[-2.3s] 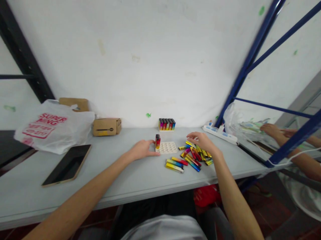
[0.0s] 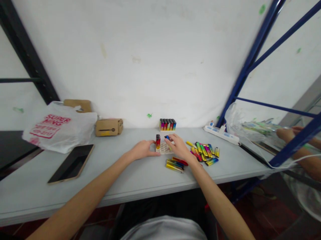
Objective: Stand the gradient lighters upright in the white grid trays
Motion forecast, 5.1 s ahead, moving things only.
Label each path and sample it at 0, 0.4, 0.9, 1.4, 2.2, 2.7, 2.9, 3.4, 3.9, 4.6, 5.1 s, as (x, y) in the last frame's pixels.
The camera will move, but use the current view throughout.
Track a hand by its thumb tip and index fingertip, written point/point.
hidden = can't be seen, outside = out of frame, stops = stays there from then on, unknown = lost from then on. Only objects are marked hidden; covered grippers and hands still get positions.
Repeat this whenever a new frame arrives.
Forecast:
blue-yellow gradient lighter: (169, 139) (162, 143) (158, 145) stops
silver-yellow gradient lighter: (190, 144) (190, 144) (190, 144) (191, 143) (181, 138) (174, 137) (170, 138) (175, 136) (174, 137) (171, 138) (161, 148)
right hand: (166, 139)/(167, 143) (161, 145)/(162, 147) (161, 148)/(164, 146) (190, 144)/(192, 143) (179, 130)/(177, 138) (170, 136)/(172, 141) (169, 138)/(170, 143) (170, 135)/(176, 143) (169, 135)/(173, 142) (167, 137)/(170, 143) (161, 149)/(163, 151)

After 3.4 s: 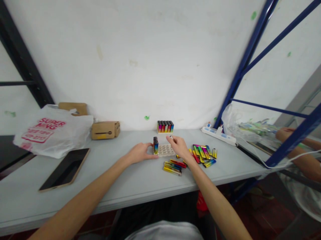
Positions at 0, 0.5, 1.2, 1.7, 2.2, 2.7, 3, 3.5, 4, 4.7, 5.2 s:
silver-yellow gradient lighter: (172, 139) (170, 139) (168, 140) (158, 151) stops
green-yellow gradient lighter: hidden hidden hidden hidden hidden (195, 145) (189, 145) (169, 139) (172, 141) (163, 143) (161, 146)
right hand: (167, 137)/(173, 145) (166, 137)/(171, 144) (164, 139)/(167, 145) (159, 151)/(160, 154) (156, 155)/(160, 155) (193, 145)/(195, 144) (187, 140)/(186, 142) (169, 134)/(166, 134) (171, 136)/(172, 145) (163, 140)/(164, 139) (159, 144)/(160, 144)

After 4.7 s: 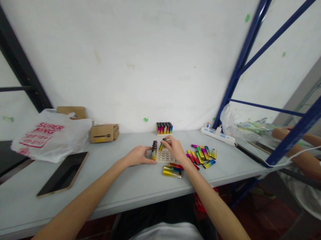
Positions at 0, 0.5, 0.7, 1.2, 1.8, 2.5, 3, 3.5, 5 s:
green-yellow gradient lighter: hidden hidden hidden hidden hidden (198, 147) (188, 139) (175, 140) (161, 151)
right hand: (163, 142)/(163, 141) (159, 146)/(159, 146) (160, 147)/(162, 147) (164, 149)/(162, 148) (196, 147)/(196, 143) (197, 150)/(196, 148) (189, 141)/(187, 141) (172, 135)/(172, 146) (160, 149)/(162, 151)

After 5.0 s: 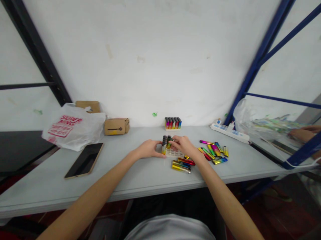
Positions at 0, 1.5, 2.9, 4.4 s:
purple-yellow gradient lighter: (205, 142) (181, 132) (170, 143) (168, 144)
right hand: (169, 142)/(171, 145) (178, 133)/(178, 133) (172, 141)/(172, 142) (213, 146)/(210, 140)

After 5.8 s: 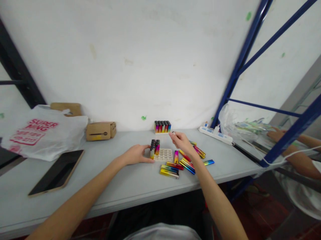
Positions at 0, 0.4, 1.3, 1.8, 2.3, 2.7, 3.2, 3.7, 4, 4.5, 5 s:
silver-yellow gradient lighter: (174, 135) (169, 139) (158, 151) stops
red-yellow gradient lighter: (176, 166) (176, 166) (176, 166) (176, 166) (176, 166) (176, 166) (173, 158) (169, 140) (168, 140) (170, 141) (167, 138)
right hand: (170, 133)/(174, 141) (165, 139)/(170, 145) (157, 147)/(161, 150) (156, 153)/(161, 151) (156, 153)/(159, 148) (180, 166)/(179, 164) (176, 156)/(177, 155) (169, 132)/(169, 128) (164, 135)/(163, 138) (164, 136)/(169, 145) (161, 137)/(162, 142)

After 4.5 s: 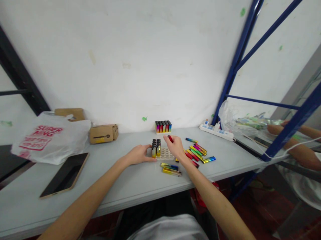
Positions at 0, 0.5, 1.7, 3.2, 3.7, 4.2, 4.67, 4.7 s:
white grid tray: (164, 154) (164, 154) (164, 156) (160, 153) (155, 153) (162, 156) (167, 155) (167, 155)
silver-yellow gradient lighter: (153, 152) (153, 152) (153, 152) (150, 152) (143, 152) (151, 154) (156, 154) (156, 154)
red-yellow gradient lighter: (171, 139) (168, 137) (158, 152) (155, 152) (148, 151) (157, 154) (161, 154) (161, 154)
bunch of blue and silver gradient lighters: (171, 169) (171, 169) (171, 169) (173, 164) (177, 151) (177, 146) stops
left hand: (157, 160)/(152, 151) (157, 160)/(153, 150) (157, 161)/(153, 150) (153, 159)/(151, 149) (147, 159)/(145, 150) (155, 162)/(151, 154) (160, 162)/(156, 152) (160, 161)/(156, 152)
right hand: (164, 135)/(170, 144) (162, 137)/(163, 142) (157, 153)/(166, 155) (176, 171)/(177, 164) (177, 156)/(180, 153) (175, 149)/(179, 148) (173, 140)/(172, 144) (173, 140)/(172, 143)

